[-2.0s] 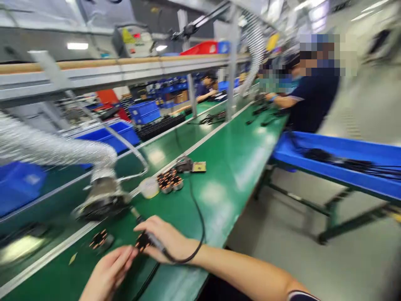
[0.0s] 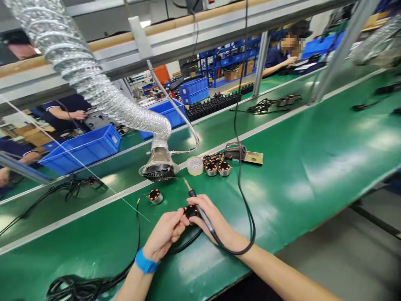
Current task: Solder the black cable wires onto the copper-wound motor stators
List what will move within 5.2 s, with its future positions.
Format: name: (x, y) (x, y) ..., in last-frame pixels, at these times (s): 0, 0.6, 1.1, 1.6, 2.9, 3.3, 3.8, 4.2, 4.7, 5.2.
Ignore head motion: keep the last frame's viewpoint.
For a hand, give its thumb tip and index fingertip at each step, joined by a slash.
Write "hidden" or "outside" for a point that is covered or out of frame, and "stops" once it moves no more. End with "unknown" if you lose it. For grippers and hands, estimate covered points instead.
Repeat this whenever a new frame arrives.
gray soldering iron: (203, 214) (202, 215) (198, 206) (190, 203) (185, 214) (185, 212) (186, 203) (187, 203) (193, 205) (208, 204)
copper-wound motor stator: (191, 212) (189, 212) (185, 211) (186, 208) hidden hidden (180, 210) (178, 213) (182, 211) (183, 211)
coiled black cable: (85, 288) (59, 300) outside (136, 226) (58, 295) outside outside outside (59, 297) (62, 296)
left hand: (185, 208)/(188, 224) (197, 249)/(191, 250) (170, 204)/(173, 203) (172, 207)/(173, 216) (181, 217)/(183, 217) (181, 214)/(181, 215) (176, 212)/(175, 213) (175, 210)/(173, 214) (171, 206)/(169, 211) (173, 205)/(172, 210)
right hand: (193, 216)/(188, 202) (191, 218)/(187, 201) (183, 210)/(180, 192) (175, 208)/(174, 193) (176, 214)/(167, 207) (173, 210)/(166, 202) (173, 205)/(171, 194) (175, 203)/(173, 193) (181, 199)/(176, 191) (191, 199)/(186, 208)

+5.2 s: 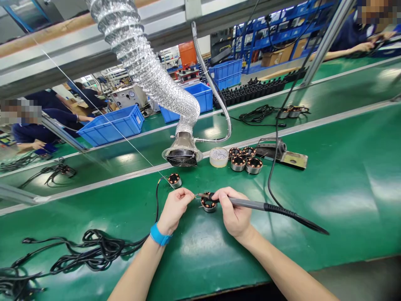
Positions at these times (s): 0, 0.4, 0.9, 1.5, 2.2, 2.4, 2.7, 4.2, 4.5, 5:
gray soldering iron: (241, 202) (236, 201) (241, 201) (242, 201) (242, 202) (242, 202) (234, 201) (210, 205) (231, 197) (241, 205)
right hand: (221, 193)/(213, 200) (217, 193)/(210, 200) (222, 191)/(213, 198) (222, 192)/(213, 199) (222, 192)/(214, 199) (222, 192)/(214, 198) (217, 191)/(209, 193) (204, 199)/(194, 189) (214, 190)/(209, 186) (220, 197)/(213, 204)

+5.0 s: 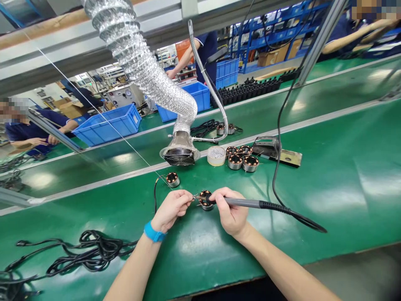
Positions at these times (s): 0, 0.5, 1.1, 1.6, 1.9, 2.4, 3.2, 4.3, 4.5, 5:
gray soldering iron: (238, 201) (243, 200) (239, 201) (213, 203) (206, 204) (208, 205) (205, 209) (217, 206) stops
left hand: (196, 196)/(192, 201) (196, 196)/(192, 201) (195, 195)/(192, 201) (196, 195)/(192, 201) (196, 194)/(194, 200) (198, 201)/(195, 204) (200, 200)/(197, 206) (198, 204)/(194, 209) (198, 204)/(194, 209) (199, 210)/(194, 214)
right hand: (218, 194)/(211, 201) (222, 192)/(214, 198) (218, 192)/(212, 196) (202, 195)/(196, 187) (199, 198)/(188, 187) (200, 198)/(190, 189) (202, 204)/(188, 194) (209, 203)/(204, 193) (209, 204)/(204, 193) (208, 207)/(204, 190)

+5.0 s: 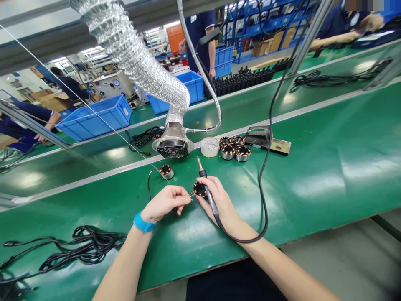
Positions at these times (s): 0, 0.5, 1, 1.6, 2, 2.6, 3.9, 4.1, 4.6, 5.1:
gray soldering iron: (209, 195) (226, 204) (239, 214) (243, 212) (244, 211) (210, 193) (210, 191) (210, 191) (207, 194) (207, 194)
coiled black cable: (88, 246) (87, 244) (89, 244) (88, 244) (88, 244) (87, 245) (72, 257) (70, 263) (66, 267) (141, 236)
left hand: (193, 199)/(188, 203) (194, 195)/(188, 199) (194, 194)/(189, 198) (194, 195)/(189, 198) (194, 195)/(189, 198) (195, 195)/(189, 199) (192, 186)/(189, 189) (192, 187)/(189, 190) (192, 189)/(188, 191) (196, 186)/(190, 192)
right hand: (202, 195)/(197, 180) (211, 193)/(208, 188) (219, 200)/(213, 205) (222, 198)/(215, 203) (225, 197)/(216, 200) (201, 195)/(199, 174) (201, 193)/(198, 177) (201, 193)/(198, 177) (200, 192)/(194, 181) (200, 194)/(196, 182)

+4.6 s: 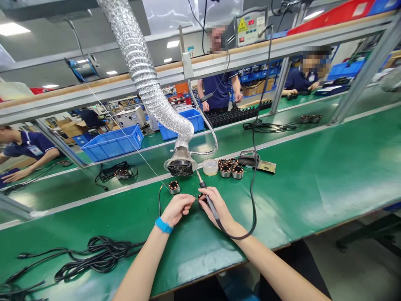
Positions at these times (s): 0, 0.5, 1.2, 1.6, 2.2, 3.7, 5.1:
gray soldering iron: (209, 201) (204, 202) (207, 210) (209, 208) (211, 210) (278, 149) (275, 163)
copper-wound motor stator: (203, 198) (204, 199) (206, 198) (202, 197) (198, 199) (185, 196) (166, 155)
coiled black cable: (99, 255) (158, 237) (157, 232) (124, 231) (116, 228) (113, 246) (161, 177)
left hand: (198, 198)/(193, 201) (200, 196)/(195, 203) (200, 195)/(199, 202) (198, 192)/(196, 201) (198, 193)/(195, 203) (189, 197)/(186, 191) (172, 156)/(168, 154)
right hand: (203, 201)/(199, 190) (204, 203)/(200, 191) (206, 203)/(202, 191) (204, 198)/(198, 186) (202, 200)/(195, 189) (276, 144)/(272, 151) unknown

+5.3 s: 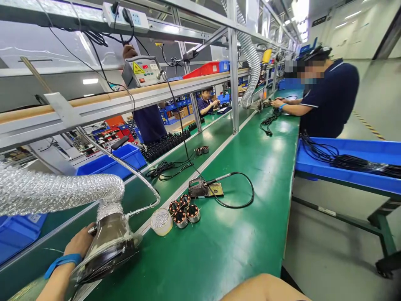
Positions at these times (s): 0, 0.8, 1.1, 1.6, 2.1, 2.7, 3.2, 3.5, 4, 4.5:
copper-wound motor stator: (83, 233) (64, 254) stops

